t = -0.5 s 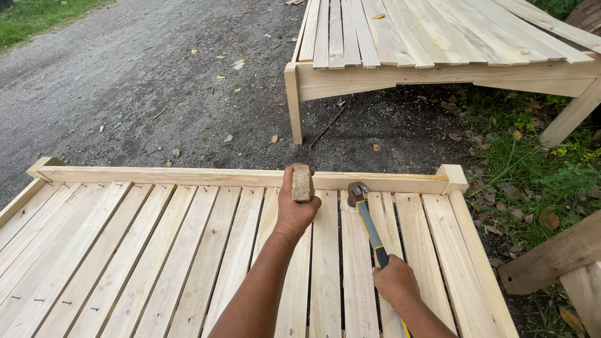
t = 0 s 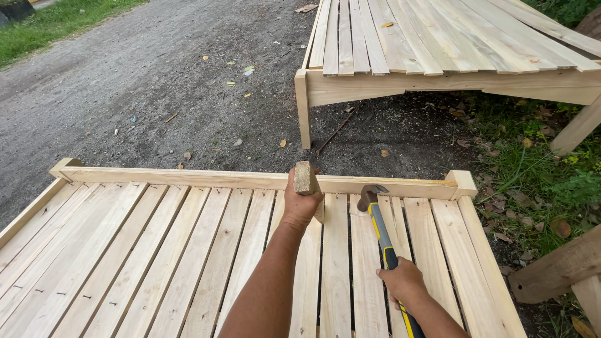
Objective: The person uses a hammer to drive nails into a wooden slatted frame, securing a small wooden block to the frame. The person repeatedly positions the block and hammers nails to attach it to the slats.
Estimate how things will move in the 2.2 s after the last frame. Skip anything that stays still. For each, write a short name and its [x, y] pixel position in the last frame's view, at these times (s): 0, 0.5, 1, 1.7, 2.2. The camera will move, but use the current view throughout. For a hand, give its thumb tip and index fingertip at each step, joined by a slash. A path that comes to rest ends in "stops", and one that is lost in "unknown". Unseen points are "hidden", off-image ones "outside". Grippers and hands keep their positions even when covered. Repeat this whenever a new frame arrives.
claw hammer with yellow and gray handle: [383, 238] [386, 221] [380, 215] [375, 258] [368, 257]
small wooden block: [304, 182] [311, 179] [311, 181] [320, 176] [324, 184]
left hand: [321, 196]/[313, 171] [324, 193]/[315, 168] [327, 195]/[319, 171] [335, 192]/[323, 168] [338, 197]/[324, 171]
right hand: [378, 272]/[388, 276] [374, 257]/[385, 260] [375, 255]/[389, 258] [376, 287]/[385, 287] [374, 295]/[386, 288]

